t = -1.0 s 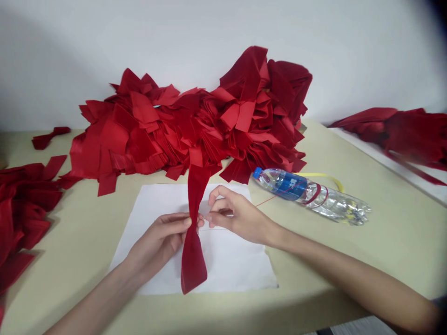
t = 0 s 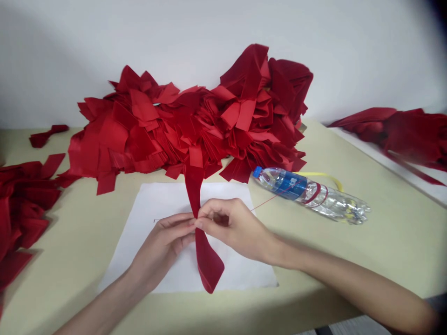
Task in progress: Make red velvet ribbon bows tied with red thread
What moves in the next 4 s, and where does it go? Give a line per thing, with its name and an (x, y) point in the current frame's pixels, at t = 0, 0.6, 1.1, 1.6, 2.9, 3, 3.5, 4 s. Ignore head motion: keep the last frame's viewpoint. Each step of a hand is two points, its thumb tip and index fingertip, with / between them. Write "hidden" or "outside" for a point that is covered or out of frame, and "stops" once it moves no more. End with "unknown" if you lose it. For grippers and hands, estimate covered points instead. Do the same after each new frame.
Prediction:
red velvet ribbon bow: (198, 223) (200, 225) (201, 225) (201, 226) (219, 293) (226, 304) (214, 260) (211, 273)
left hand: (199, 220)/(207, 214) (201, 222)/(203, 220) (203, 228)/(201, 223) (201, 223)/(204, 226) (219, 299)/(217, 262) (225, 316)/(221, 282) (214, 255)/(204, 237) (216, 272)/(215, 253)
right hand: (199, 222)/(200, 230) (204, 219)/(207, 226) (204, 221)/(209, 225) (206, 217)/(209, 225) (230, 263)/(223, 260) (229, 270)/(223, 267) (222, 254)/(227, 264) (220, 256)/(213, 256)

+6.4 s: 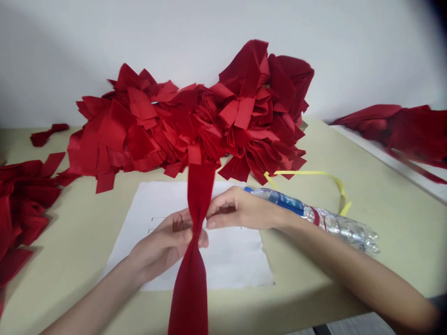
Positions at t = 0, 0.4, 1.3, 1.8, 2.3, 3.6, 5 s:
red velvet ribbon bow: (195, 240) (227, 285) (200, 234) (197, 226) (206, 252) (206, 247) (194, 217)
left hand: (198, 231)/(200, 230) (229, 287)/(222, 276) (199, 226)/(205, 225) (198, 222)/(199, 224) (209, 244)/(213, 247) (210, 242)/(207, 250) (194, 213)/(196, 214)
right hand: (208, 227)/(207, 227) (220, 263)/(214, 259) (215, 224)/(214, 229) (229, 201)/(240, 217) (226, 222)/(230, 237) (206, 215)/(204, 216) (200, 209)/(201, 220)

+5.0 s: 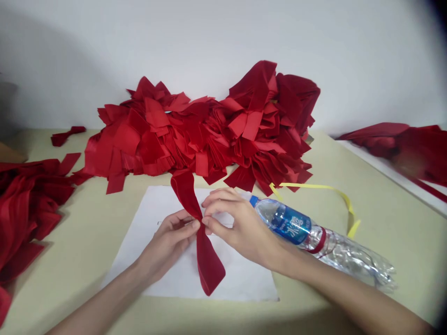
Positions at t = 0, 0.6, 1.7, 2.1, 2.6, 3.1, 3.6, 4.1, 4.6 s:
red velvet ribbon bow: (200, 224) (203, 233) (195, 207) (197, 207) (193, 205) (196, 196) (195, 193) (198, 194) (196, 202)
left hand: (201, 220)/(203, 221) (202, 228)/(205, 227) (178, 202)/(174, 202) (174, 207)/(179, 201) (173, 208)/(174, 209) (162, 203)/(166, 195) (156, 199)/(155, 193) (162, 200)/(161, 196) (172, 210)/(177, 201)
right hand: (207, 217)/(208, 227) (204, 231)/(209, 221) (211, 210)/(212, 213) (217, 204)/(218, 202) (221, 199)/(219, 195) (230, 190)/(233, 188) (234, 186)/(239, 184) (211, 194)/(207, 181) (199, 205)/(199, 200)

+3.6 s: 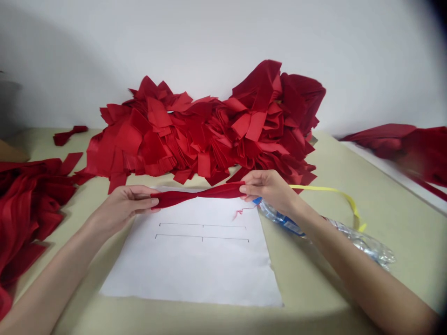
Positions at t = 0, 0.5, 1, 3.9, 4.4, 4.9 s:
red velvet ribbon bow: (198, 195) (201, 196) (199, 204) (402, 204) stops
plastic water bottle wound with red thread: (324, 231) (324, 231) (324, 231) hidden (349, 217) (349, 217)
left hand: (158, 200)/(157, 193) (165, 201)/(163, 197) (175, 211)/(180, 202) unknown
right hand: (238, 188)/(243, 185) (214, 195)/(210, 183) (202, 207)/(201, 201) unknown

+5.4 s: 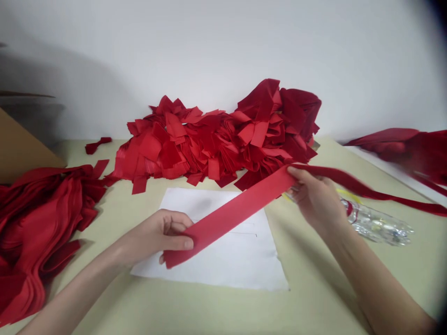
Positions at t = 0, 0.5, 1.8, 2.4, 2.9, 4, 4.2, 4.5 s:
red velvet ribbon strip: (258, 195) (238, 208) (236, 223) (225, 232) (224, 238) (205, 209) (208, 201) (214, 200)
left hand: (197, 244)/(196, 239) (187, 216)/(187, 220) (220, 227)/(228, 228) (216, 221)/(229, 227) (199, 215)/(208, 211) (173, 192)/(170, 185) (176, 197)/(176, 196) (181, 202)/(180, 197)
right hand: (287, 169)/(287, 170) (289, 189)/(289, 175) (239, 233)/(237, 237) (226, 234)/(232, 241) (239, 248)/(252, 256) (234, 227)/(231, 230) (250, 203)/(246, 200) (256, 199)/(255, 195)

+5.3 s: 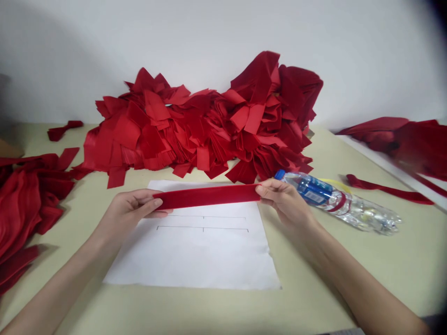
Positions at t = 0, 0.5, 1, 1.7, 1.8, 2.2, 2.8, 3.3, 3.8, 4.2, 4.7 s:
red velvet ribbon strip: (207, 195) (207, 196) (206, 205) (207, 234) (199, 228) (219, 207) (224, 207) (223, 207) (223, 207) (221, 207) (207, 207)
right hand: (255, 186)/(256, 189) (256, 185)/(263, 193) (247, 190)/(246, 189) (256, 196)/(257, 175) (275, 181)/(278, 161) (272, 197)/(265, 184) (266, 206)/(255, 191) (265, 207)/(253, 194) (264, 208)/(252, 195) (257, 191)/(252, 184) (214, 213)/(206, 198)

